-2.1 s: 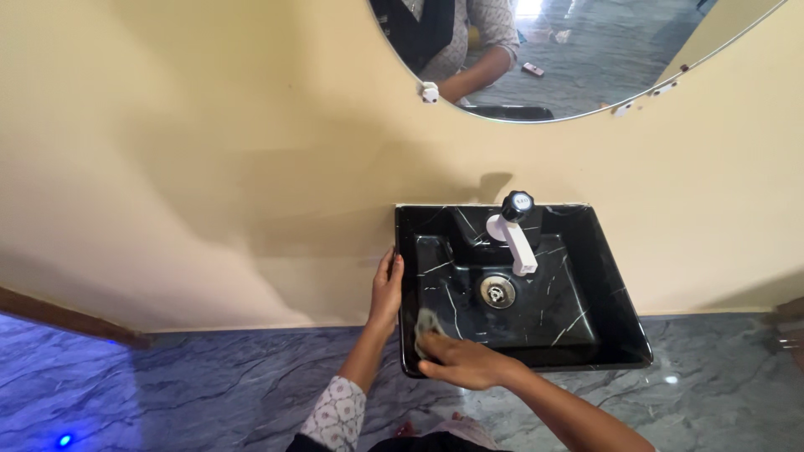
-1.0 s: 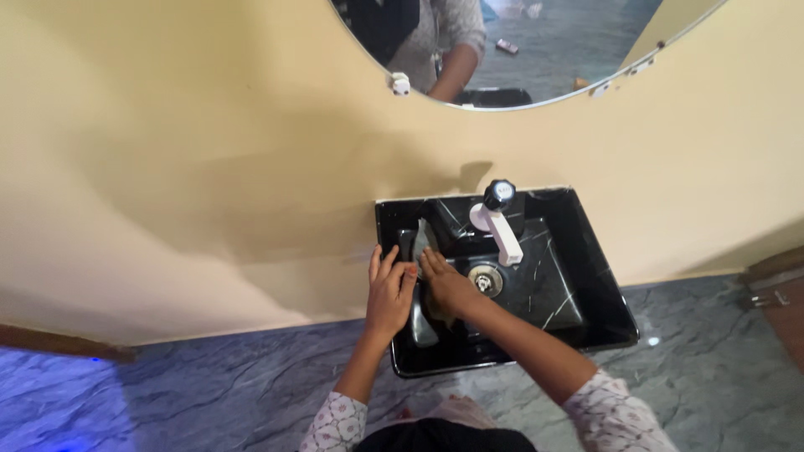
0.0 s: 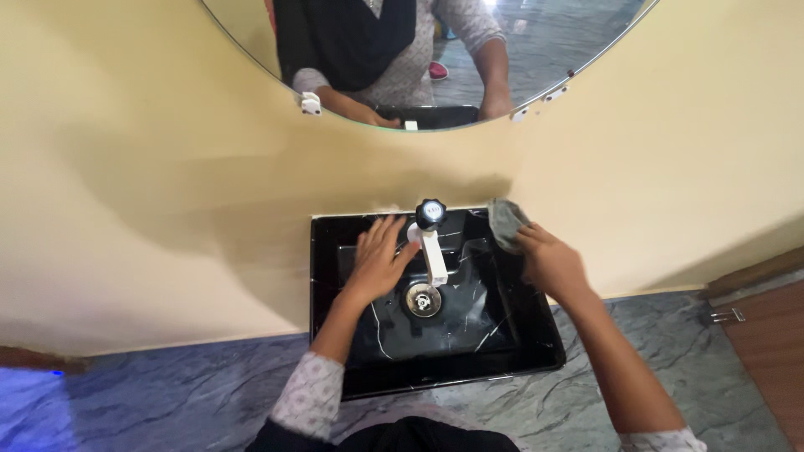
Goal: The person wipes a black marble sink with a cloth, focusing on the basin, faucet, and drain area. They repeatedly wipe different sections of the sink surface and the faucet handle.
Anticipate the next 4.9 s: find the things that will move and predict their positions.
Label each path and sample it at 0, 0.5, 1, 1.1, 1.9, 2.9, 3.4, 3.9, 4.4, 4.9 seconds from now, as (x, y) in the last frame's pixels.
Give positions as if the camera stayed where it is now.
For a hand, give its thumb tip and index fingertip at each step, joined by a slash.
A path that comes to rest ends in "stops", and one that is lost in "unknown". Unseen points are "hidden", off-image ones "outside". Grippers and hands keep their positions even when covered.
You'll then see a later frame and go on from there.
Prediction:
grey cleaning cloth: (507, 225) (477, 238) (503, 236) (483, 206) (470, 215) (482, 249) (491, 239) (467, 296) (485, 241) (482, 287)
left hand: (414, 246)/(399, 222) (425, 231)/(417, 210) stops
right hand: (527, 256)/(517, 233) (479, 275)/(467, 242) (509, 227)/(499, 213) (494, 216)/(486, 201) (449, 228)/(466, 205) (467, 285)/(466, 260) (479, 291)/(486, 245) (470, 348)/(463, 306) (468, 294)/(475, 251) (488, 320)/(473, 306)

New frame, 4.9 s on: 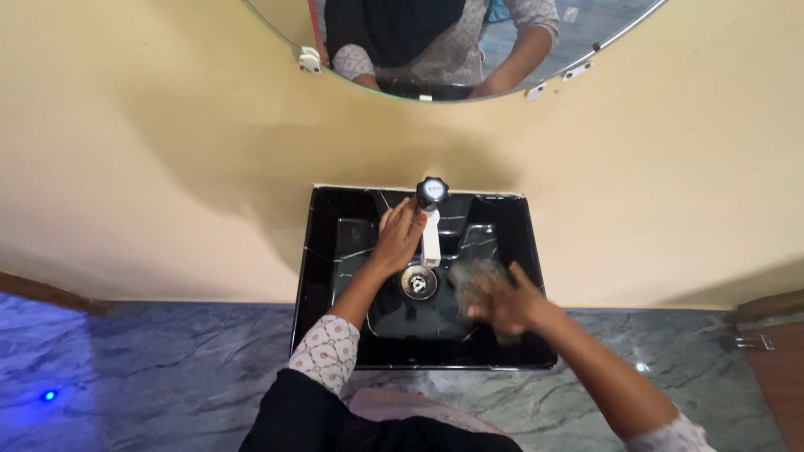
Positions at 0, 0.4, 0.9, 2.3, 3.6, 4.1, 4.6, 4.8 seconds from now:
grey cleaning cloth: (479, 282) (487, 256) (436, 315) (329, 328) (334, 293) (359, 260) (430, 321) (459, 298)
left hand: (423, 218)/(417, 195) (424, 217)/(418, 193) (373, 179)/(378, 171) (323, 227)/(313, 219) (303, 227)/(311, 217) (307, 227)/(312, 219) (302, 226)/(309, 218) (310, 229)/(301, 215)
right hand: (478, 316)/(467, 301) (470, 303)/(475, 267) (433, 345)/(428, 326) (289, 365)/(322, 334) (296, 329)/(324, 301) (325, 296)/(358, 258) (413, 352)/(429, 323) (455, 328)/(458, 308)

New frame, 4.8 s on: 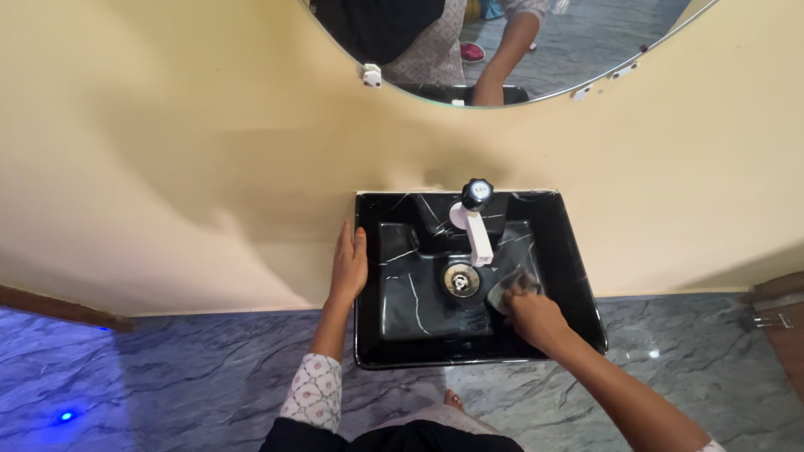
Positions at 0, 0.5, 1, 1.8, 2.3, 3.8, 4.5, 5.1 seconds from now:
grey cleaning cloth: (510, 290) (503, 189) (510, 191) (492, 164) (516, 194) (543, 181) stops
left hand: (364, 230)/(348, 217) (462, 214)/(457, 192) (452, 220)/(456, 192) (483, 200)/(465, 173) (488, 201)/(470, 169) stops
right hand: (510, 319)/(509, 300) (499, 210)/(492, 194) (495, 219)/(485, 205) (491, 191)/(488, 173) (538, 164)/(516, 164) (592, 166)/(565, 155) stops

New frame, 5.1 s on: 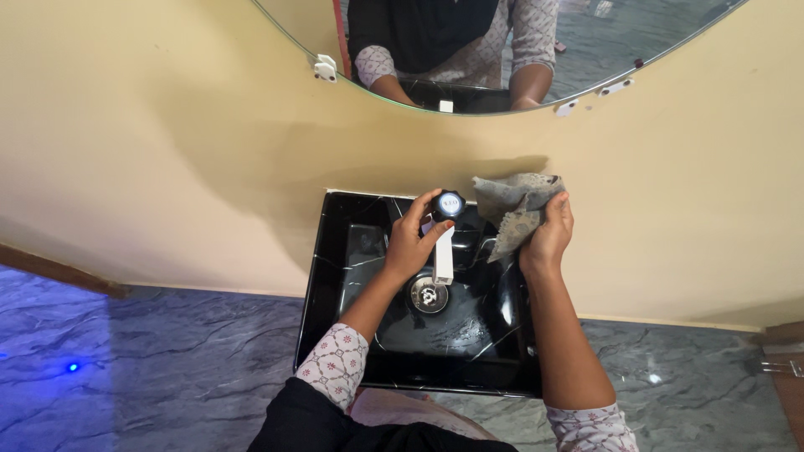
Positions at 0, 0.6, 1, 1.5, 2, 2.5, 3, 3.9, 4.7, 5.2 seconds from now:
grey cleaning cloth: (516, 207) (516, 207) (517, 208) (516, 208) (437, 185) (471, 197) (460, 208) (469, 217) (471, 235) (470, 201)
left hand: (452, 223)/(439, 190) (452, 223)/(439, 189) (452, 222)/(439, 189) (452, 223)/(438, 189) (440, 222)/(434, 195) (439, 214)/(435, 184) (435, 208)/(437, 184) (448, 220)/(437, 186) stops
right hand: (567, 193)/(541, 180) (568, 191)/(541, 177) (567, 192)/(542, 177) (565, 193)/(539, 181) (454, 218)/(444, 192) (476, 205)/(480, 209) (448, 221)/(466, 227) (460, 218)/(466, 217) (473, 208)/(468, 206) (478, 186)/(464, 195)

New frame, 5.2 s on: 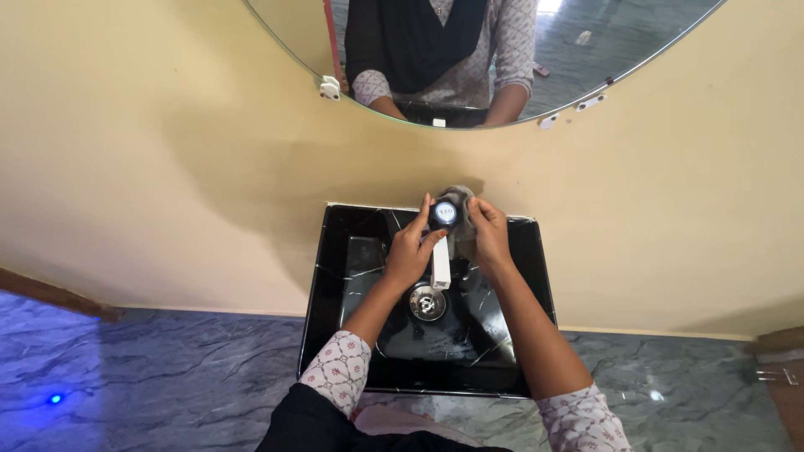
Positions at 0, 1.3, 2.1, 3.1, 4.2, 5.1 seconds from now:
grey cleaning cloth: (462, 213) (451, 240) (452, 241) (423, 253) (443, 236) (431, 274)
left hand: (444, 233)/(424, 194) (417, 221)/(421, 210) (423, 228)/(426, 219) (421, 243)/(427, 220) (418, 239)/(422, 220) (416, 260)/(424, 255)
right hand: (470, 199)/(457, 207) (456, 252)/(453, 238) (456, 233)/(454, 222) (458, 278)/(438, 265) (465, 233)/(467, 225) (458, 276)/(454, 268)

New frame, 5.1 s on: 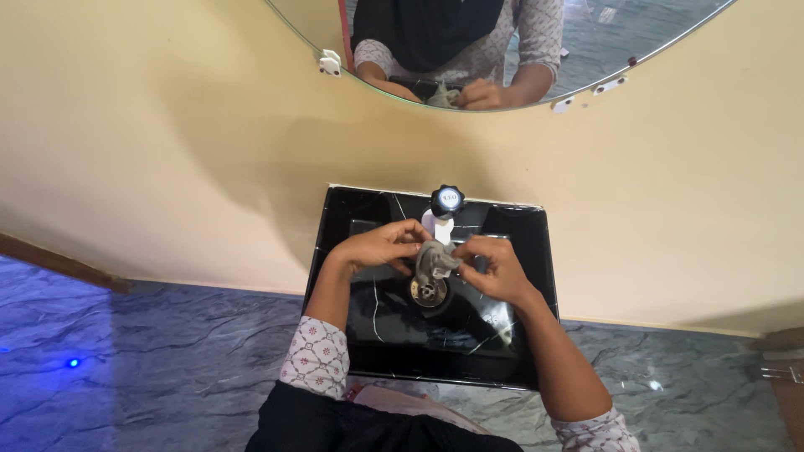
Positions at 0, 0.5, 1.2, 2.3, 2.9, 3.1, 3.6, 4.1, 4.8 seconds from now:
grey cleaning cloth: (433, 262) (424, 221) (421, 214) (497, 318) (497, 245) (491, 257) (494, 261) (509, 230) (491, 296)
left hand: (419, 247)/(427, 243) (399, 214)/(395, 211) (421, 235)/(432, 179) (357, 308)/(352, 275) (336, 305)/(339, 284) (337, 307)/(341, 285) (344, 311)/(342, 286) (340, 306)/(339, 287) (338, 304)/(339, 286)
right hand: (461, 265)/(458, 256) (477, 232)/(478, 216) (489, 221)/(489, 213) (516, 325)/(520, 315) (464, 279)/(482, 254) (460, 295)/(478, 270) (470, 298)/(495, 265) (477, 260)/(505, 226) (472, 328)/(499, 300)

